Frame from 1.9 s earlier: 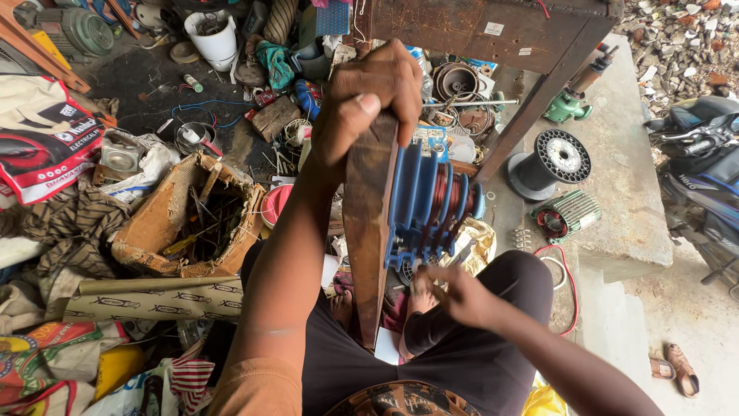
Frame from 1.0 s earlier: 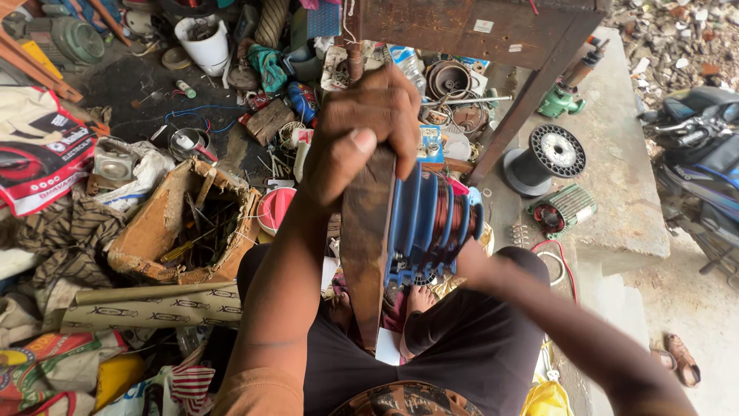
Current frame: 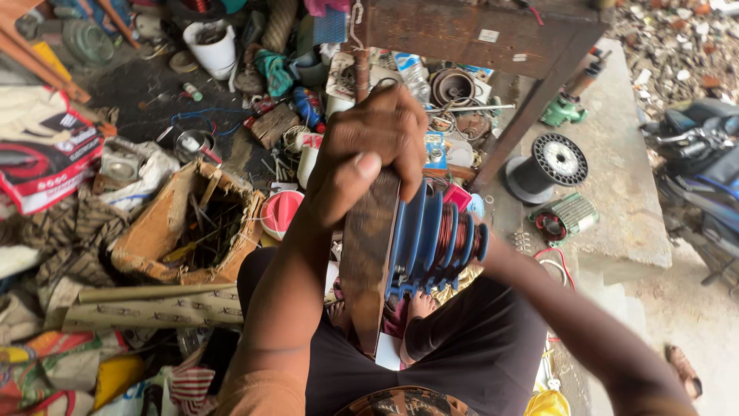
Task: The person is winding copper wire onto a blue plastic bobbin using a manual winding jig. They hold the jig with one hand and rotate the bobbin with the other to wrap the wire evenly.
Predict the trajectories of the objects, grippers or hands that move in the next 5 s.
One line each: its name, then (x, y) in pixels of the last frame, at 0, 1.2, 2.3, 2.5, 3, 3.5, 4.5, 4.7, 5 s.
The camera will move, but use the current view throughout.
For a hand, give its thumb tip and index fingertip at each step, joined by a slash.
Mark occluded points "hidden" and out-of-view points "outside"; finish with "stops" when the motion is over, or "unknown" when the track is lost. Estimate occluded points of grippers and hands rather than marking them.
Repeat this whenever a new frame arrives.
wooden winding jig with blue bobbin: (388, 240) (398, 217) (404, 223) (400, 243) (374, 194) (392, 207) (384, 197) stops
copper wire: (453, 238) (456, 210) (462, 218) (466, 242) (436, 192) (451, 200) (441, 192) stops
left hand: (376, 162)/(400, 189) (389, 122)/(410, 154) (402, 127)/(419, 162) (392, 166)/(415, 194) (357, 84)/(384, 123) (377, 101)/(401, 134) (364, 82)/(387, 118) stops
right hand: (436, 256)/(425, 242) (468, 240)/(454, 247) (488, 176)/(503, 170) (452, 170)/(466, 168) (441, 354)/(438, 353) (455, 328)/(460, 336) (458, 284)/(456, 282) (454, 276)/(449, 273) (458, 259)/(455, 269)

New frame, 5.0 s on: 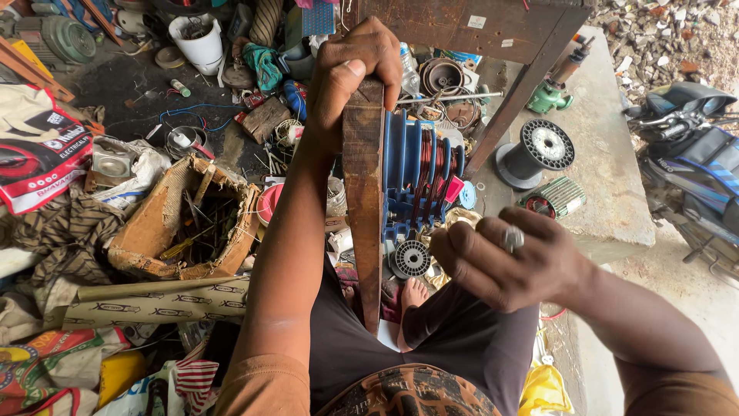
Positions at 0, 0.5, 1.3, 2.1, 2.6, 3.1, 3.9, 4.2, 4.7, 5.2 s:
wooden winding jig with blue bobbin: (379, 176) (379, 183) (376, 169) (376, 177) (379, 180) (379, 198) (357, 170) (353, 173) (348, 154) (368, 174)
copper wire: (432, 168) (431, 179) (426, 165) (425, 186) (432, 182) (434, 183) (412, 163) (413, 172) (402, 149) (421, 161)
left hand: (360, 66)/(381, 102) (361, 82)/(382, 117) (352, 57)/(376, 95) (358, 64)/(376, 96) (363, 63)/(380, 95) (361, 93)/(379, 124) (325, 51)/(354, 87) (322, 63)/(352, 96) (305, 29)/(339, 68) (340, 58)/(365, 97)
right hand: (451, 230)/(448, 240) (437, 118)/(426, 113) (450, 276)/(436, 259) (448, 166)/(423, 152) (444, 154)/(425, 145) (439, 125)/(422, 118) (430, 343)/(433, 341) (416, 245)/(420, 249) (411, 371)/(404, 366) (439, 103)/(430, 108)

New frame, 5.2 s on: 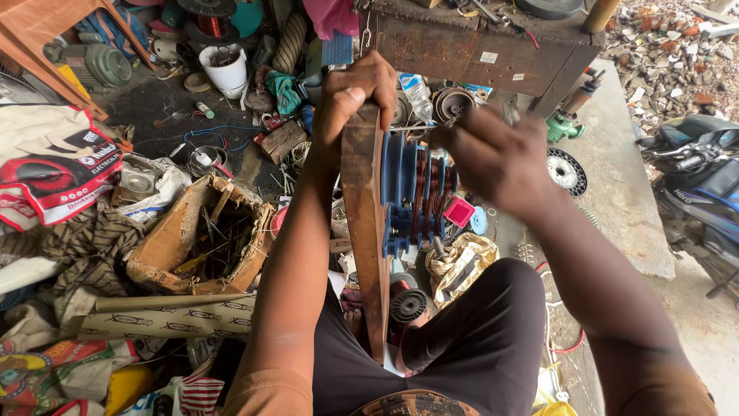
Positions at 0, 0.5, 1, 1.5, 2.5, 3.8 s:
wooden winding jig with blue bobbin: (378, 199) (371, 201) (370, 199) (373, 196) (372, 220) (367, 188)
copper wire: (428, 188) (420, 188) (413, 188) (421, 185) (424, 204) (412, 181)
left hand: (355, 94)/(377, 128) (344, 95)/(371, 122) (341, 87)/(369, 119) (347, 86)/(374, 117) (353, 119)/(375, 144) (341, 79)/(364, 112)
right hand: (446, 135)/(438, 139) (429, 197)/(428, 185) (419, 293)/(410, 295) (432, 279)/(430, 280) (421, 156)/(415, 161) (415, 304)/(408, 300)

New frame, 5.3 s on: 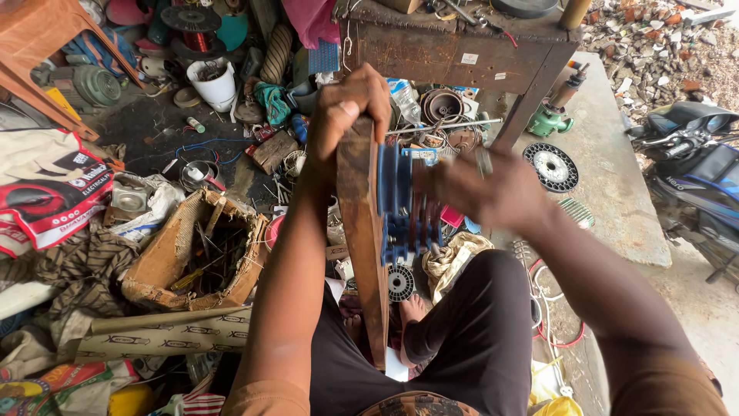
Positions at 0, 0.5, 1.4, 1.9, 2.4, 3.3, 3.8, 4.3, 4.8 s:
wooden winding jig with blue bobbin: (375, 208) (359, 205) (357, 216) (369, 214) (357, 226) (365, 200) stops
copper wire: (424, 213) (412, 194) (416, 204) (419, 198) (421, 214) (415, 186) stops
left hand: (351, 106)/(373, 136) (330, 105)/(357, 131) (330, 117)/(360, 144) (343, 109)/(368, 140) (330, 134)/(360, 160) (338, 98)/(359, 123) (338, 99)/(359, 127) (339, 99)/(355, 125) (345, 98)/(355, 119)
right hand: (441, 180)/(422, 174) (419, 273)/(409, 267) (422, 235)/(410, 227) (439, 226)/(432, 224) (430, 254)/(419, 241) (414, 291)/(409, 284) (409, 292)/(403, 282) (412, 291)/(405, 278) (426, 306)/(419, 302)

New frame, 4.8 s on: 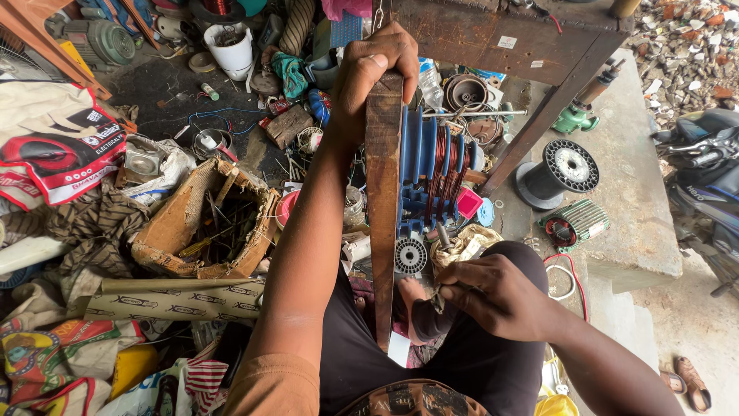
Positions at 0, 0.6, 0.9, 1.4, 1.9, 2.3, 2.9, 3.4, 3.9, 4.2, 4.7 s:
wooden winding jig with blue bobbin: (397, 179) (396, 179) (401, 195) (379, 184) (393, 205) (371, 196) (390, 192) (390, 193) (376, 186) (375, 170) (398, 177)
copper wire: (446, 171) (446, 169) (449, 186) (429, 170) (444, 193) (426, 185) (438, 167) (443, 182) (430, 171) (422, 161) (448, 155)
left hand: (389, 64)/(394, 90) (382, 63)/(395, 94) (387, 81)/(405, 114) (360, 72)/(379, 96) (375, 94)/(394, 125) (346, 86)/(373, 116) (372, 80)/(393, 113) (374, 77)/(395, 114) (357, 66)/(378, 103) (349, 56)/(377, 90) (384, 60)/(399, 93)
right hand: (446, 293)/(439, 288) (459, 311)/(457, 315) (475, 151)/(483, 154) (432, 286)/(426, 282) (460, 151)/(458, 149) (423, 272)/(418, 269) (451, 193)/(438, 182) (486, 101)/(468, 96) (436, 249)/(423, 236) (427, 301)/(419, 295) (455, 196)/(437, 190)

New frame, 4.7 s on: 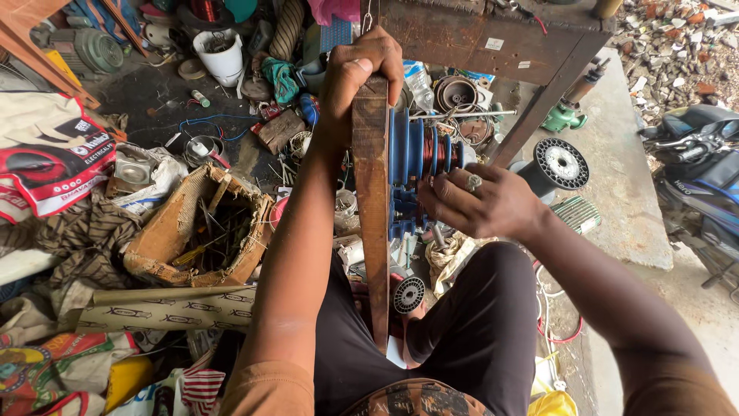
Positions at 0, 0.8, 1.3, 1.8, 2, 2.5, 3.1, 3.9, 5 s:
wooden winding jig with blue bobbin: (385, 179) (380, 190) (388, 200) (377, 200) (368, 182) (383, 191) (377, 203) (387, 198) (386, 198)
copper wire: (434, 156) (433, 165) (437, 195) (433, 190) (422, 170) (433, 196) (434, 199) (436, 188) (430, 190)
left hand: (366, 65)/(383, 96) (366, 76)/(378, 100) (373, 84)/(386, 111) (353, 93)/(375, 122) (339, 66)/(365, 98) (365, 76)/(383, 110) (363, 91)/(386, 127) (367, 84)/(388, 119) (365, 83)/(387, 114)
right hand: (443, 196)/(425, 191) (453, 210)/(432, 196) (444, 166)/(425, 165) (428, 221)/(423, 214) (430, 305)/(422, 307) (443, 170)/(426, 162) (445, 185)/(429, 171) (465, 119)/(455, 119) (461, 177)/(456, 178)

